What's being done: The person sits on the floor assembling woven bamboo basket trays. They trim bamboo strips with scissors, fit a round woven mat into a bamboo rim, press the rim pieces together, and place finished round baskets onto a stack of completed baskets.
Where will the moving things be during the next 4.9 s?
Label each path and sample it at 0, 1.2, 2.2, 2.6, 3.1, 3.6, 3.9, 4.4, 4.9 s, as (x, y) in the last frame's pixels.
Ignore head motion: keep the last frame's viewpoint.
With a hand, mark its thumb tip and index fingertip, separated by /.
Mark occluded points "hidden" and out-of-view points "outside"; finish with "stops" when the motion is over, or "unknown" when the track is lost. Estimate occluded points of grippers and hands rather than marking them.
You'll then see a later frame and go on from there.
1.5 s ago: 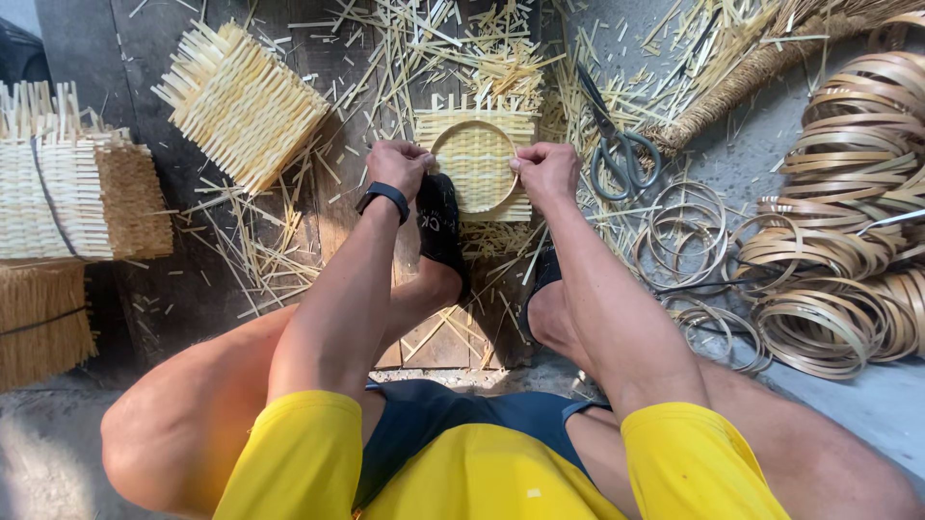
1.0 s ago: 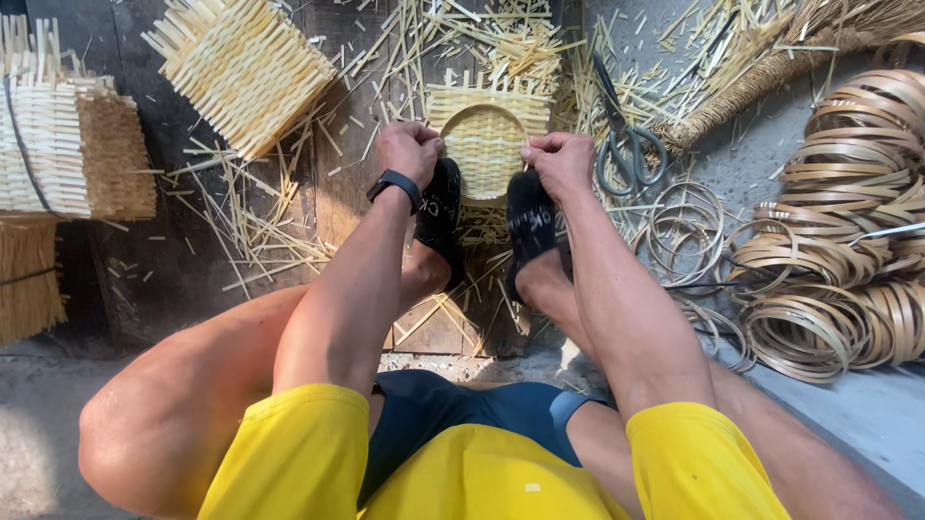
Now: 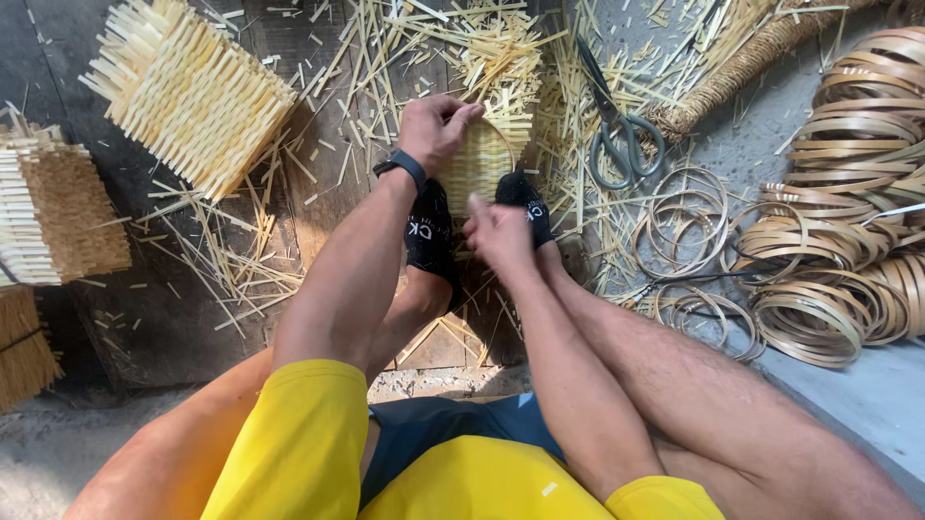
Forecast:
large metal scissors: (614, 121) (625, 124) (557, 199) (569, 170) (564, 154) (569, 151) (560, 145) (564, 146) (573, 145)
round wooden mold with block handle: hidden (478, 165) (486, 157) (499, 156) (503, 159) (494, 155) (500, 162) (492, 159) (496, 156)
bamboo rim ring: (474, 156) (478, 167) (484, 155) (496, 154) (500, 157) (494, 155) (500, 162) (492, 159) (496, 156)
left hand: (483, 104)/(477, 107) (475, 216)/(478, 192) (501, 188)/(477, 143) (501, 193)/(501, 146) (515, 187)/(511, 151) (494, 187)/(497, 133) (491, 195)/(510, 144) (488, 192)/(512, 152) (495, 195)/(513, 165)
right hand: (477, 195)/(481, 224) (625, 173)/(642, 143) (533, 221)/(551, 237) (568, 195)/(603, 172) (578, 171)/(602, 162) (595, 161)/(607, 153) (583, 166)/(602, 150) (593, 154)/(604, 151) (593, 152)/(613, 151)

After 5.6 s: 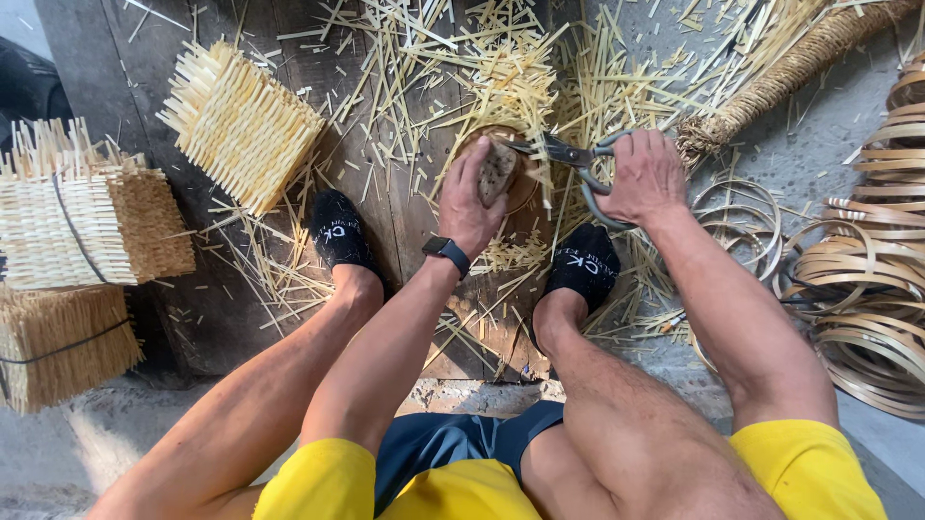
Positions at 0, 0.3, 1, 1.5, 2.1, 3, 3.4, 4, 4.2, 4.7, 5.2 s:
large metal scissors: (581, 159) (587, 161) (574, 155) (617, 133) (607, 139) (666, 123) stops
round wooden mold with block handle: (496, 172) (495, 170) (493, 167) (493, 166) (507, 176) (521, 202) (511, 189) (504, 199) (505, 202) (535, 192) (560, 188)
woven bamboo mat: (499, 169) (498, 169) (496, 166) hidden hidden hidden hidden hidden hidden (514, 182) (491, 184)
bamboo rim ring: (496, 172) (495, 170) (493, 167) (493, 166) (507, 175) (521, 191) (510, 201) (504, 200) (503, 203) (515, 180) (491, 184)
left hand: (500, 200)/(486, 139) (478, 198)/(500, 141) (512, 200)/(525, 166) (501, 207)/(516, 163) (515, 212)/(503, 153) (513, 160)/(515, 147) (473, 167)/(482, 170) (479, 212)/(482, 207) (484, 224)/(480, 207) (515, 176)/(505, 163) (460, 137)/(471, 161)
right hand: (591, 184)/(625, 160) (610, 172)/(629, 162) (583, 183)/(616, 155) (616, 161)/(654, 160) (610, 164)/(641, 162) (550, 189)/(551, 181) (555, 190)/(550, 192) (543, 206)/(544, 210) (535, 217)/(543, 219) (522, 202)/(532, 198) (572, 190)/(558, 186)

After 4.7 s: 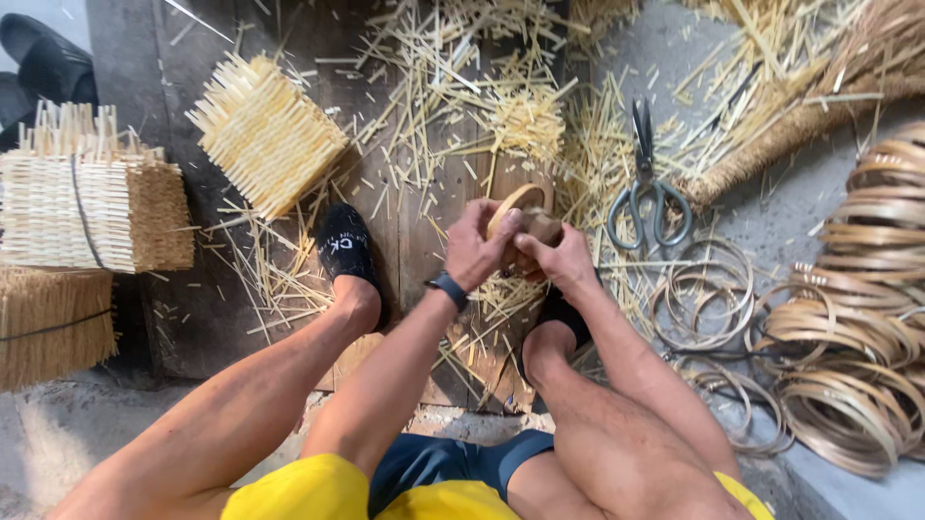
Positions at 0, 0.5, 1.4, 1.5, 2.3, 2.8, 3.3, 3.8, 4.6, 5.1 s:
round wooden mold with block handle: (532, 231) (555, 230) (530, 222) (522, 223) (501, 211) hidden hidden hidden hidden hidden
woven bamboo mat: (513, 220) (490, 220) hidden hidden hidden hidden hidden hidden hidden hidden
bamboo rim ring: (515, 218) (490, 220) hidden hidden hidden hidden hidden hidden hidden hidden
woven bamboo mat: (266, 134) (266, 134) (266, 134) (266, 134) (262, 119) (497, 211) (504, 217) (507, 226) stops
thin pale bamboo ring: hidden hidden hidden hidden hidden hidden (709, 290) (725, 305) (614, 247) (617, 247)
left hand: (516, 214)/(507, 202) (466, 174)/(473, 197) (509, 203)/(517, 222) (499, 201)/(498, 199) (273, 151)/(270, 135) (492, 276)/(505, 261) (461, 223)/(454, 211) (433, 218)/(405, 198) (567, 176)/(588, 204) (542, 194)/(540, 224)
right hand: (519, 239)/(527, 236) (566, 232)/(552, 228) (565, 226)/(540, 215) (566, 213)/(537, 206) (542, 229)/(533, 238) (540, 220)/(545, 214) (539, 228)/(548, 228) (678, 248)/(690, 245) (664, 318)/(654, 313) (734, 260)/(681, 259)

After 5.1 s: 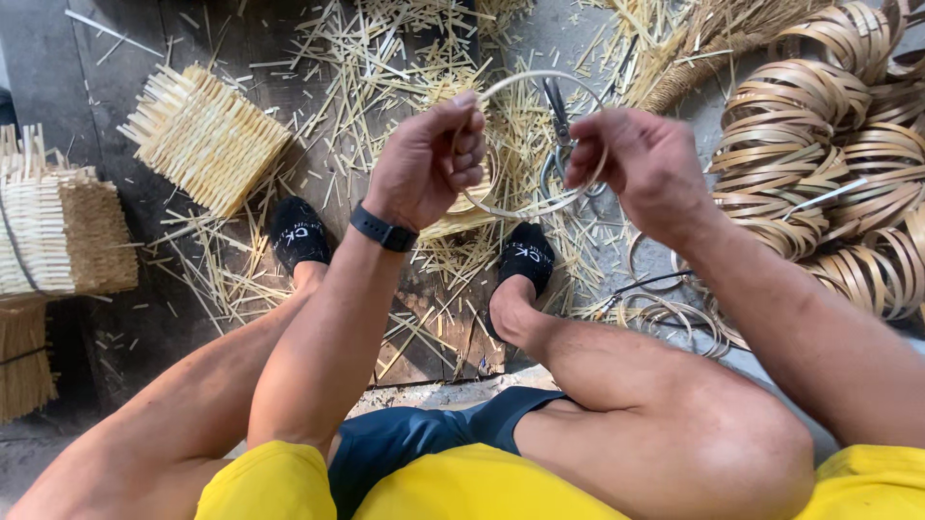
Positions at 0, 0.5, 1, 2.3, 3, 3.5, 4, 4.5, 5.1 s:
woven bamboo mat: (460, 195) (460, 195) (460, 195) (435, 181) (443, 179) stops
thin pale bamboo ring: (530, 144) (425, 130) (418, 137) (625, 201) stops
tan bamboo ring: (460, 179) (460, 179) (460, 152) (643, 175) stops
bamboo rim ring: hidden (658, 173) (658, 173) (658, 173) (658, 173) (664, 181) (633, 153) (490, 245) (456, 180)
left hand: (461, 100)/(465, 129) (353, 93)/(372, 132) (355, 103)/(367, 127) (406, 197)/(398, 192) (411, 199)/(401, 193) (397, 190)/(347, 174) (409, 135)/(394, 125) (414, 129)/(423, 193) (404, 130)/(412, 153)
right hand: (610, 117)/(578, 139) (513, 96)/(510, 110) (504, 147)/(505, 150) (488, 173)/(498, 163) (481, 184)/(485, 174) (672, 194)/(684, 182) (652, 121)/(651, 119) (447, 187)/(448, 181) (502, 120)/(497, 151)

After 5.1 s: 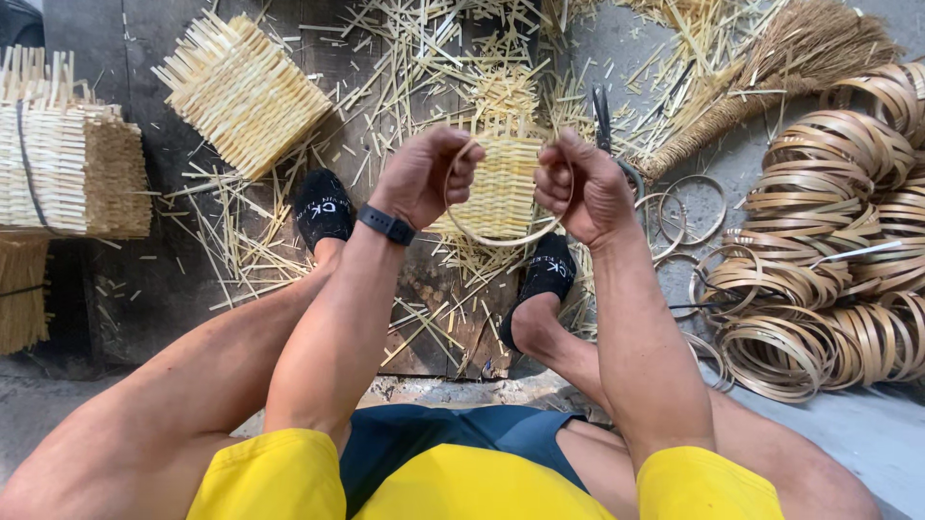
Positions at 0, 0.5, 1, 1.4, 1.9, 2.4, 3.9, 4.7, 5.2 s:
round wooden mold with block handle: hidden hidden hidden hidden hidden hidden hidden (492, 152) (478, 183)
woven bamboo mat: (491, 181) (491, 181) (491, 181) (491, 181) (491, 181) (491, 181) (485, 175) (521, 175) (491, 169)
bamboo rim ring: (507, 188) (500, 183) (483, 189) (475, 186) (474, 189) (476, 187) (482, 182) (508, 171) (482, 180)
left hand: (462, 129)/(466, 153) (465, 121)/(459, 147) (441, 175)/(438, 165) (432, 175)/(431, 171) (436, 174)/(431, 167) (437, 175)/(431, 167) (479, 146)/(477, 145) (477, 183)/(484, 176) (499, 203)/(478, 163)
right hand: (564, 135)/(553, 165) (557, 147)/(545, 170) (520, 182)/(523, 171) (517, 183)/(520, 176) (513, 185)/(515, 174) (516, 188)/(519, 178) (502, 166)/(507, 179) (691, 186)/(711, 191) (596, 207)/(615, 179)

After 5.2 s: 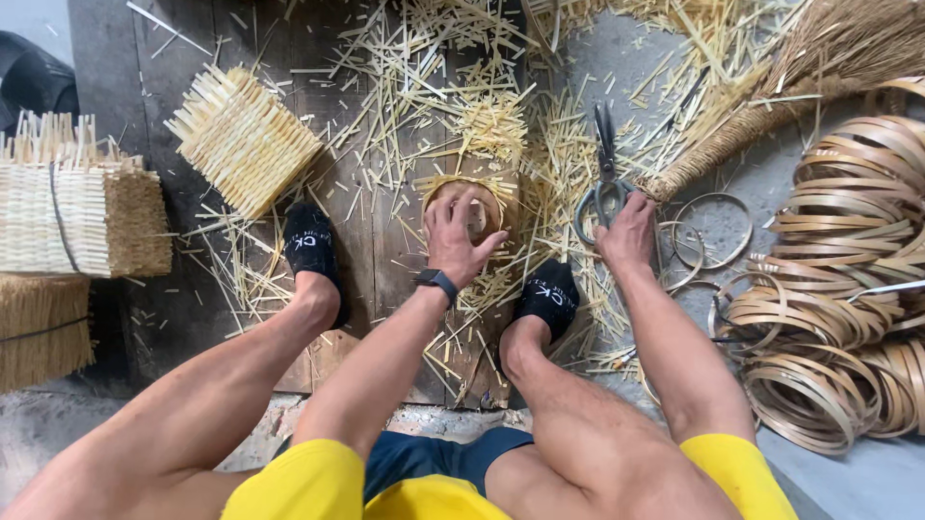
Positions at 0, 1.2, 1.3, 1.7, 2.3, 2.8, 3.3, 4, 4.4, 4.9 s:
large metal scissors: (608, 181) (543, 213) (548, 214) (548, 213) (551, 215) (542, 210) (536, 206) (545, 212) (554, 212) (537, 212)
left hand: (492, 233)/(468, 194) (488, 250)/(490, 210) (482, 249)/(488, 207) (479, 244)/(470, 195) (465, 241)/(484, 205) (488, 249)/(496, 213) (481, 253)/(497, 236) (460, 247)/(488, 212) (461, 255)/(484, 223) (468, 254)/(480, 216)
right hand: (606, 228)/(627, 198) (554, 234)/(583, 219) (558, 228)/(587, 220) (577, 226)/(589, 222) (568, 233)/(590, 219) (556, 231)/(583, 217) (565, 221)/(578, 214) (560, 231)/(584, 217) (583, 225)/(589, 226) (558, 229)/(576, 219)

